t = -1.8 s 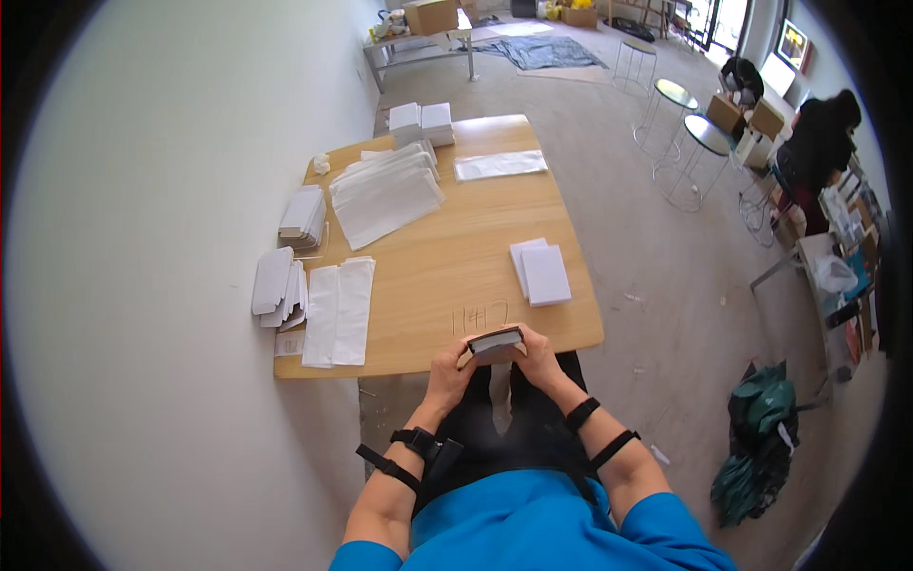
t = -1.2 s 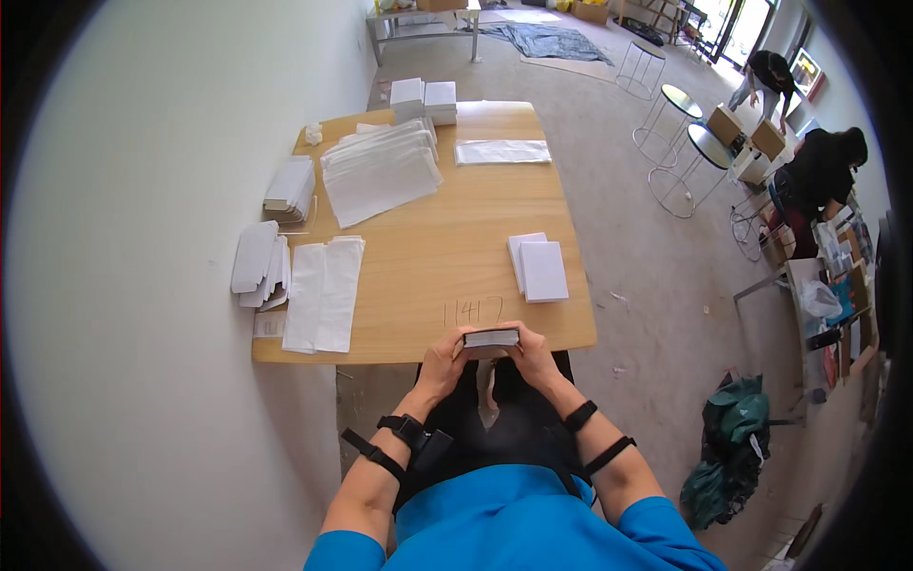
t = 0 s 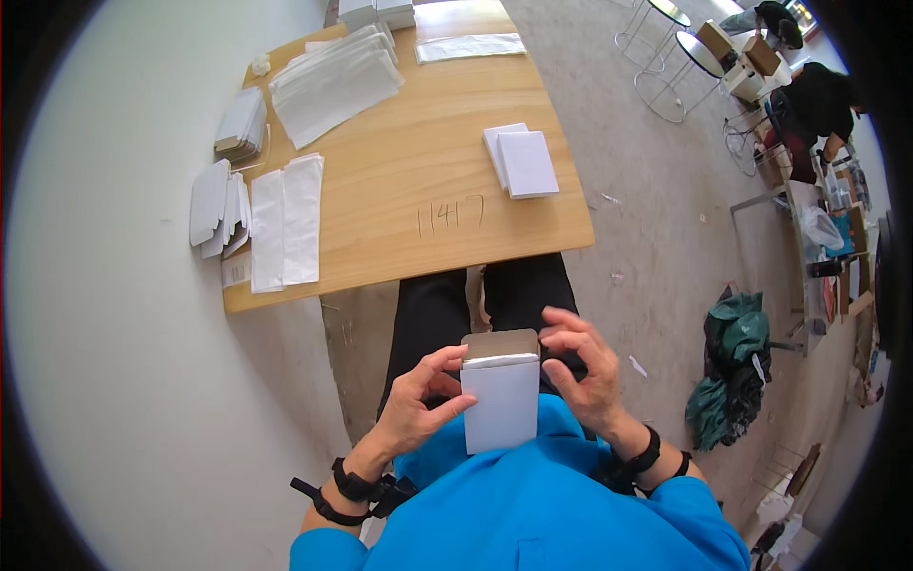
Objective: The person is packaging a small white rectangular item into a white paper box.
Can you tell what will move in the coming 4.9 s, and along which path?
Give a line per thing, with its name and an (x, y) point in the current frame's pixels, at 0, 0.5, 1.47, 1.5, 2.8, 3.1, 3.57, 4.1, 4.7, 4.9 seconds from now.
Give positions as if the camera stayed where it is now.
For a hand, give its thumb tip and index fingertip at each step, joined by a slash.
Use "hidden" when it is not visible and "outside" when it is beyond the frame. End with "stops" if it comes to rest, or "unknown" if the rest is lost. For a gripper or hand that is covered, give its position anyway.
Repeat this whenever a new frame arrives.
white paper box: (501, 400) (511, 413) (512, 412) (512, 411) (510, 413) (508, 412) (512, 410) (509, 410) (507, 417) (508, 419)
left hand: (474, 402)/(466, 346) (484, 425)/(487, 374) (483, 426)/(480, 371) (482, 425)/(475, 367) (477, 381)/(483, 366) (487, 371)/(494, 368) (496, 376)/(500, 369) (491, 376)/(500, 362) (473, 403)/(491, 383) (476, 413)/(493, 392)
right hand: (538, 366)/(549, 339) (522, 389)/(525, 367) (543, 364)/(550, 342) (550, 355)/(556, 332) (524, 369)/(524, 349) (523, 373)/(522, 359) (527, 377)/(529, 363) (523, 365)/(520, 368) (535, 388)/(522, 376) (536, 397)/(522, 384)

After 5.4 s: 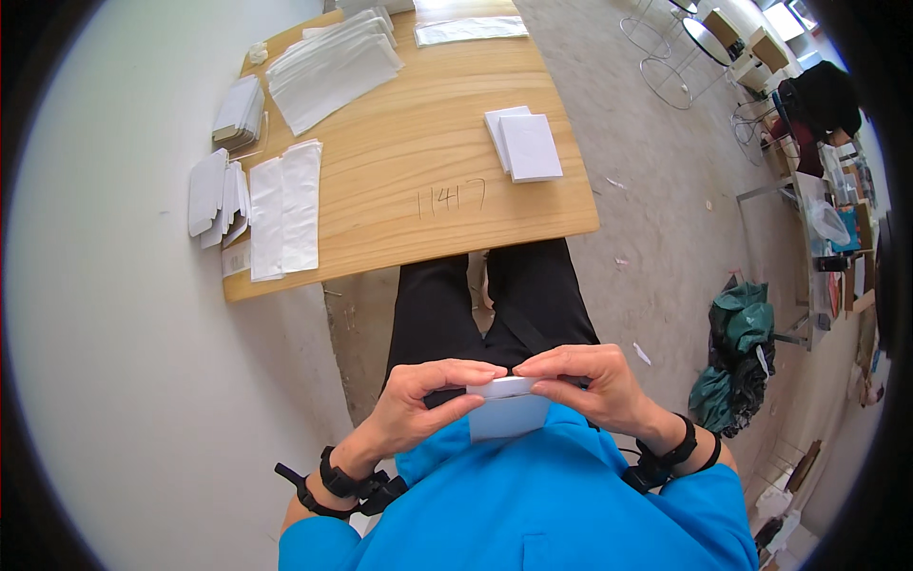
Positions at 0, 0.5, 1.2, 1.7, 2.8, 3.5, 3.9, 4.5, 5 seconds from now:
white paper box: (506, 408) (506, 405) (507, 391) (513, 426) (519, 339) (524, 156) (512, 157) (503, 188) (463, 149)
white paper box: (531, 147) (531, 147) (531, 147) (531, 147) (531, 147) (519, 131) (513, 123) (499, 158) hidden
white paper box: (496, 131) (496, 131) (496, 131) (496, 131) (496, 131) (496, 131) (513, 117) (497, 152) hidden
left hand: (478, 401)/(494, 377) (474, 396)/(492, 381) (490, 402)/(496, 389) (491, 413)/(504, 399) (475, 295)/(487, 277) (510, 165)/(485, 153) (512, 167)/(488, 145) (488, 193)/(472, 143) (466, 165)/(453, 152)
right hand: (535, 390)/(524, 371) (533, 392)/(522, 370) (526, 395)/(525, 381) (538, 415)/(539, 387) (537, 346)/(474, 333) (534, 154)/(552, 145) (516, 162)/(529, 139) (498, 200)/(508, 141) (486, 160)/(486, 157)

